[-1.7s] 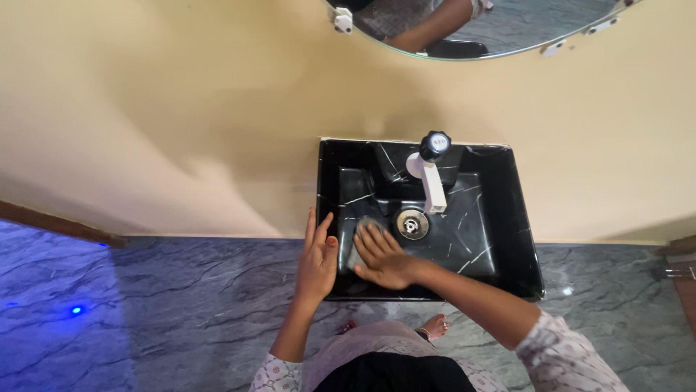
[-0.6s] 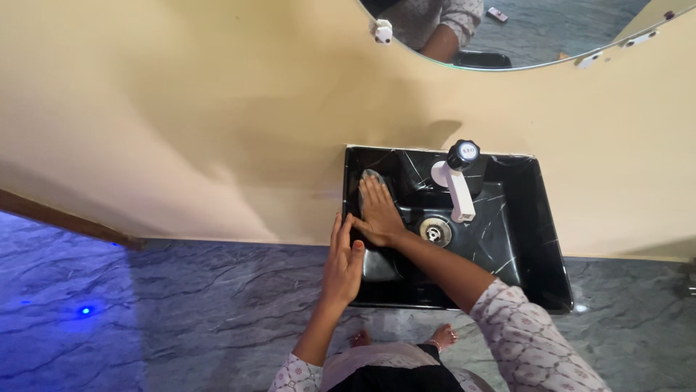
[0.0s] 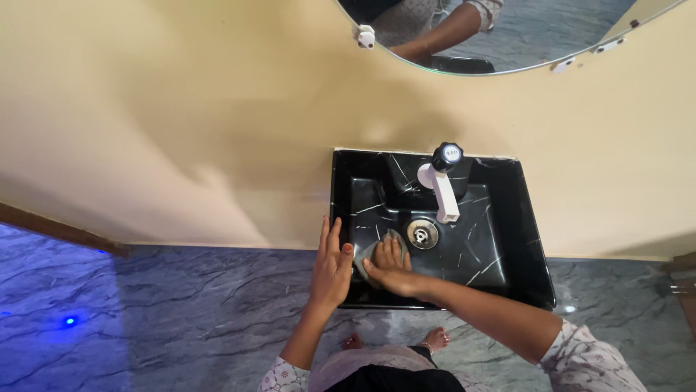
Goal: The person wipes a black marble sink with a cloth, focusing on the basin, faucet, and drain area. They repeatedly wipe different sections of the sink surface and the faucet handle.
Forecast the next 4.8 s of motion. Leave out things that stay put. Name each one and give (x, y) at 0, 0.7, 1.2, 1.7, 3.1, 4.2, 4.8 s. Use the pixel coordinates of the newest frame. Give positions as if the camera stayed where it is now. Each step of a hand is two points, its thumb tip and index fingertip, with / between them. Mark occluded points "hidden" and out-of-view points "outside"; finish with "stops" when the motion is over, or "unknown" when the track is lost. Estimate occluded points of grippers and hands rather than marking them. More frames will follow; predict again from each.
grey cleaning cloth: (383, 254) (361, 232) (346, 188) (368, 282) (375, 209) (482, 216) (493, 245)
left hand: (350, 243)/(337, 217) (305, 240)/(315, 215) (290, 248)/(307, 219) (358, 256)/(323, 214) outside (382, 257)/(354, 230) (384, 261)/(355, 233)
right hand: (365, 258)/(383, 238) (346, 220)/(353, 204) (330, 201)/(343, 170) (371, 297)/(360, 267) (350, 229)/(371, 197) (453, 217)/(476, 188) (513, 268)/(492, 249)

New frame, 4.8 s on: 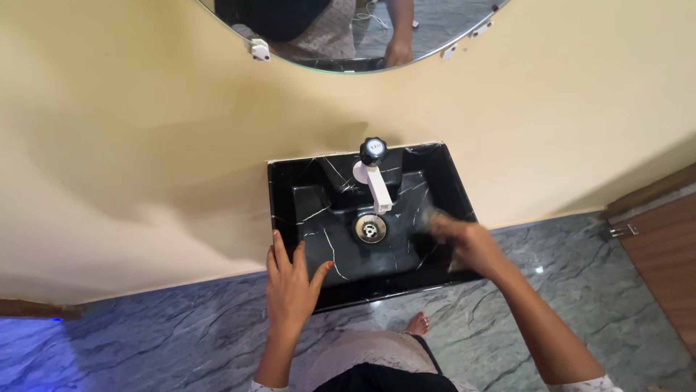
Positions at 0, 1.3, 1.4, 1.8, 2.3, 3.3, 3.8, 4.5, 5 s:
grey cleaning cloth: (435, 226) (435, 188) (444, 197) (468, 255) (340, 292) (384, 260) (417, 243) (361, 285) (309, 229)
left hand: (330, 263)/(299, 242) (323, 257)/(298, 243) (320, 255)/(297, 243) (314, 253)/(298, 246) (303, 250)/(298, 246) (307, 252)/(299, 247) (307, 251)/(298, 247) (289, 253)/(268, 232) (271, 262)/(274, 234)
right hand: (456, 244)/(434, 230) (433, 189)/(428, 167) (434, 200)/(428, 177) (448, 273)/(442, 260) (311, 319)/(319, 296) (374, 280)/(364, 262) (411, 252)/(410, 221) (377, 298)/(370, 271) (288, 235)/(299, 208)

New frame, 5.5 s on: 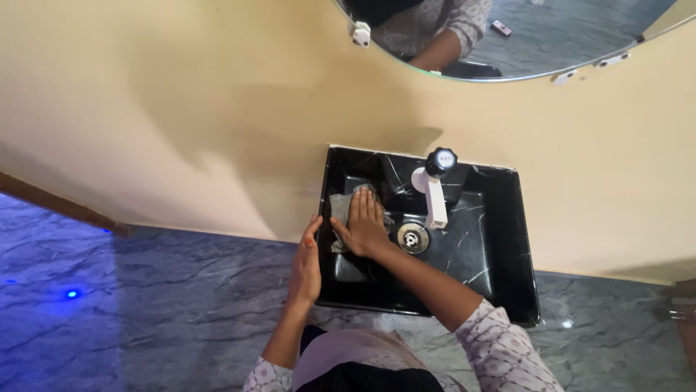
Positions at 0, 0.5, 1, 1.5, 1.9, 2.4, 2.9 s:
grey cleaning cloth: (350, 216) (355, 251) (332, 196) (346, 258) (339, 239) (347, 205) (388, 277)
left hand: (307, 238)/(318, 218) (304, 238)/(314, 214) (302, 240)/(312, 214) (297, 236)/(314, 212) (294, 240)/(313, 216) (300, 240)/(315, 218) (361, 255)/(340, 229)
right hand: (332, 220)/(359, 191) (338, 260)/(347, 227) (327, 180)/(348, 155) (320, 271)/(335, 238) (322, 223)/(342, 199) (326, 207)/(343, 184) (391, 300)/(379, 279)

